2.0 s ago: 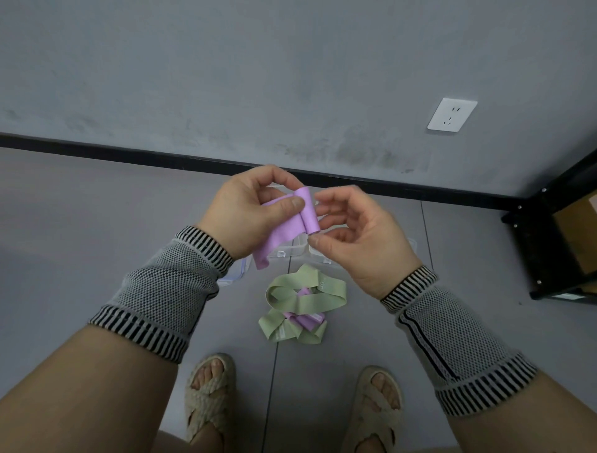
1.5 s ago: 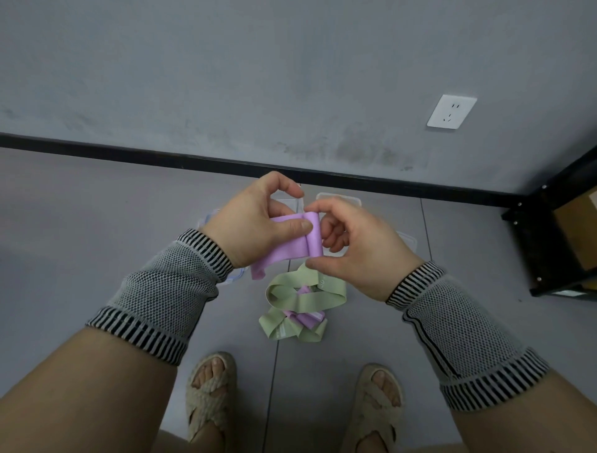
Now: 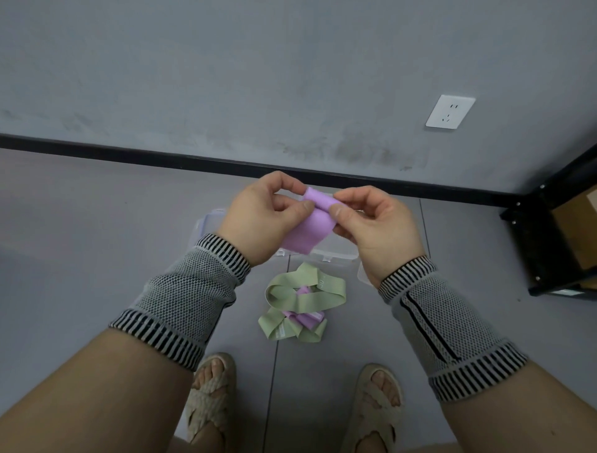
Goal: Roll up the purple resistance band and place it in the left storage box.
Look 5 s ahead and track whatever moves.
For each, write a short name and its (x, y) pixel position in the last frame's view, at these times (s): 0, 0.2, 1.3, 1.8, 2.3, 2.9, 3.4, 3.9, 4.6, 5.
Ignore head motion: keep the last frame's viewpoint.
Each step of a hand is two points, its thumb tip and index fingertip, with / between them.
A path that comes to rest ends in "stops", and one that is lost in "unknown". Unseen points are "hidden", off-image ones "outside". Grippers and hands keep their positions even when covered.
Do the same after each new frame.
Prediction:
purple resistance band: (313, 219) (321, 225) (317, 225) (329, 227) (319, 222) (314, 229) (317, 215) (320, 218) (314, 216) (300, 222)
left hand: (310, 202)/(307, 194) (316, 210)/(310, 189) (319, 205)/(321, 197) (320, 198)/(334, 195) (313, 202)/(321, 192) (311, 209)/(316, 195) (297, 210)/(312, 211) (306, 213)/(317, 205) (316, 185)/(303, 186) (301, 198)/(297, 185)
right hand: (329, 208)/(333, 200) (331, 210)/(336, 195) (337, 201)/(342, 198) (342, 203)/(332, 207) (335, 203)/(338, 201) (319, 222)/(321, 214) (343, 199)/(342, 203) (345, 201)/(349, 206) (322, 212)/(334, 208) (313, 237)/(312, 193)

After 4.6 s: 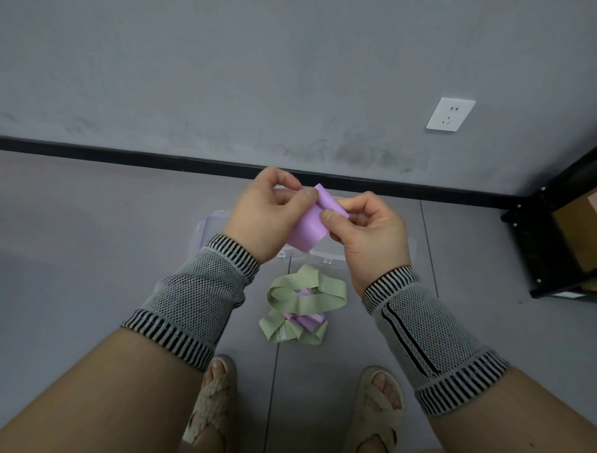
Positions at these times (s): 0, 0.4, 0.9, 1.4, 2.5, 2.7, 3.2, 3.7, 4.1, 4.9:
purple resistance band: (313, 219) (299, 225) (304, 246) (301, 243) (305, 228) (309, 224) (309, 210) (301, 207) (308, 212) (309, 216)
left hand: (316, 188)/(303, 189) (301, 201)/(296, 188) (305, 226)/(307, 211) (305, 225)/(302, 202) (296, 225)/(296, 206) (299, 221)/(298, 197) (317, 211)/(304, 188) (313, 209)/(294, 182) (320, 215)/(314, 199) (319, 222)/(314, 202)
right hand: (322, 215)/(333, 211) (313, 240)/(312, 196) (304, 268)/(307, 220) (308, 263)/(306, 222) (318, 246)/(317, 198) (322, 239)/(324, 191) (305, 237)/(309, 192) (306, 242)/(319, 187) (311, 237)/(315, 192) (302, 236)/(307, 201)

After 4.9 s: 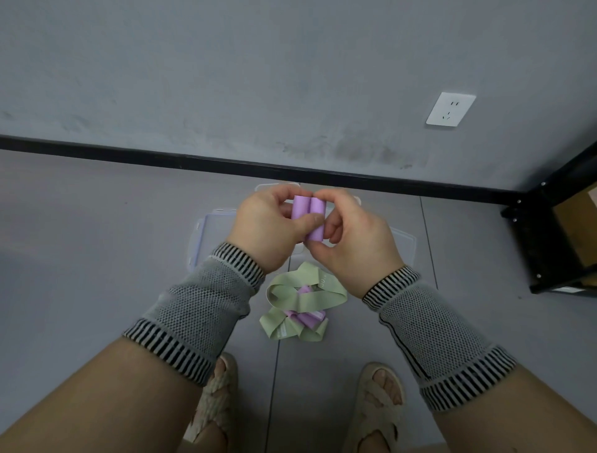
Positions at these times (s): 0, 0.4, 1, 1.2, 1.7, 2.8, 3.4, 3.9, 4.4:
purple resistance band: (310, 213) (314, 217) (316, 216) (317, 218) (318, 220) (318, 211) (323, 210) (321, 211) (314, 212)
left hand: (320, 219)/(314, 199) (318, 220)/(310, 206) (302, 213)/(305, 203) (307, 215)/(309, 203) (317, 220)/(314, 208) (301, 193)/(303, 195) (307, 209)/(302, 204) (307, 213)/(305, 206) (301, 211)/(298, 206)
right hand: (302, 234)/(307, 198) (301, 242)/(313, 203) (310, 241)/(319, 198) (308, 245)/(317, 201) (304, 247)/(314, 197) (331, 214)/(324, 205) (336, 208)/(336, 201) (335, 206)/(338, 202) (329, 204)/(328, 202)

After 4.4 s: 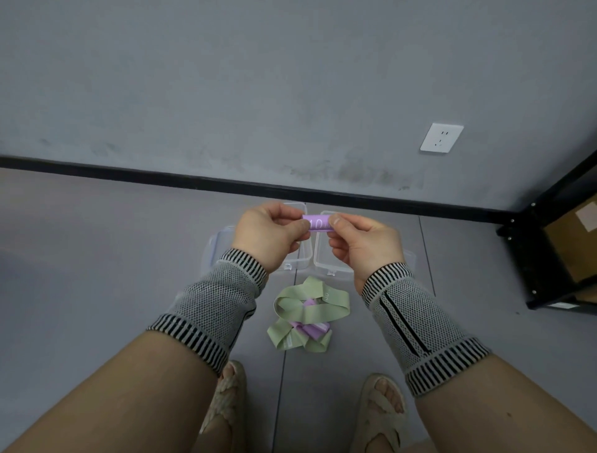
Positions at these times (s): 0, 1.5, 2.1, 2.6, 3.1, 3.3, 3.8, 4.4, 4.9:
purple resistance band: (318, 222) (283, 224) (268, 224) stops
left hand: (307, 222)/(304, 217) (263, 247)/(259, 235) (261, 237)/(256, 220) (262, 238)/(257, 223) (263, 237)/(257, 223) (262, 237)/(257, 223) (262, 238)/(257, 223) (260, 237)/(255, 223) (279, 263)/(274, 245)
right hand: (331, 216)/(330, 215) (288, 221)/(290, 222) (273, 219)/(273, 224) (276, 220)/(275, 225) (270, 226)/(276, 227) (269, 229)/(275, 227) (270, 228)/(275, 227) (265, 229)/(277, 220) (283, 247)/(291, 231)

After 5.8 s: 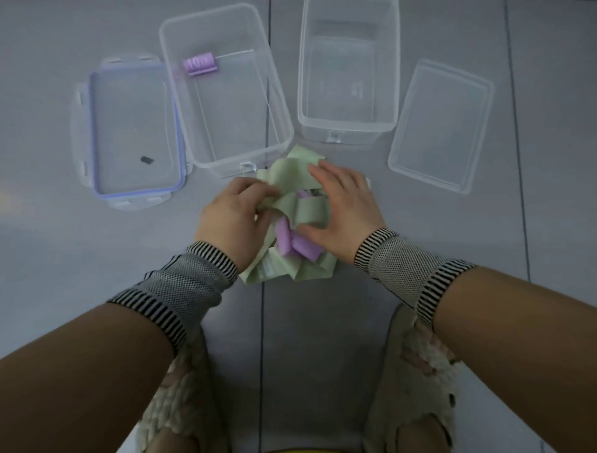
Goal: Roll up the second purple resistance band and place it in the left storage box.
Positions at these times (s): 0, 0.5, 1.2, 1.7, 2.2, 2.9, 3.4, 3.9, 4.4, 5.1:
purple resistance band: (299, 242) (299, 242) (301, 220) (295, 209) (296, 205) (304, 169) (293, 161) (299, 169) (260, 178) (286, 180)
green resistance band: (306, 201) (358, 176) (359, 212) stops
left hand: (273, 209)/(276, 194) (283, 220)/(280, 185) (288, 226)/(280, 186) (260, 191)/(252, 170) (288, 212)/(282, 198) (293, 161)/(295, 158) (237, 137)/(231, 110) (238, 130)/(233, 124) (241, 136)/(240, 116) (214, 146)/(219, 134)
right hand: (295, 225)/(312, 166) (354, 210)/(379, 159) (310, 196)/(313, 201) (304, 165)/(298, 162) (320, 211)/(319, 210) (335, 156)/(327, 133) (306, 148)/(311, 153) (302, 149)/(308, 165) (285, 160)/(286, 132) (305, 154)/(300, 151)

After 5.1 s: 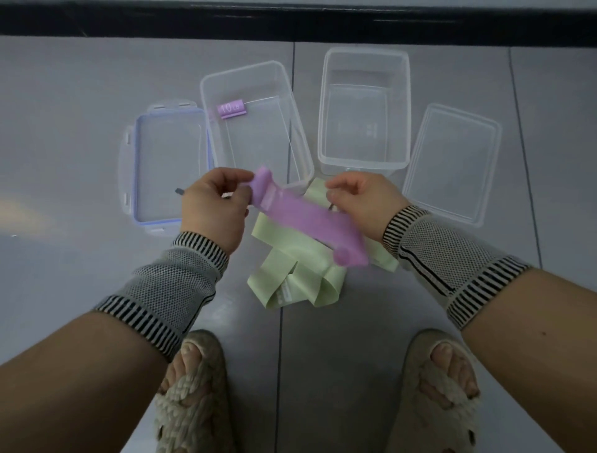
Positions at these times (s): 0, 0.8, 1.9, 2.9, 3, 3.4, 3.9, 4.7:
purple resistance band: (308, 216) (298, 239) (319, 231) (320, 234) (321, 235) (319, 236) (290, 217) hidden
left hand: (246, 186)/(252, 176) (304, 268)/(312, 236) (315, 274)/(323, 229) (248, 242)/(253, 222) (248, 244)/(252, 232) (258, 243)/(250, 243) (281, 185)/(272, 212) unknown
right hand: (325, 193)/(320, 190) (355, 253)/(346, 241) (393, 219)/(395, 214) (273, 264)/(273, 224) (272, 264)/(272, 224) (266, 272)/(269, 223) (302, 217)/(294, 211) unknown

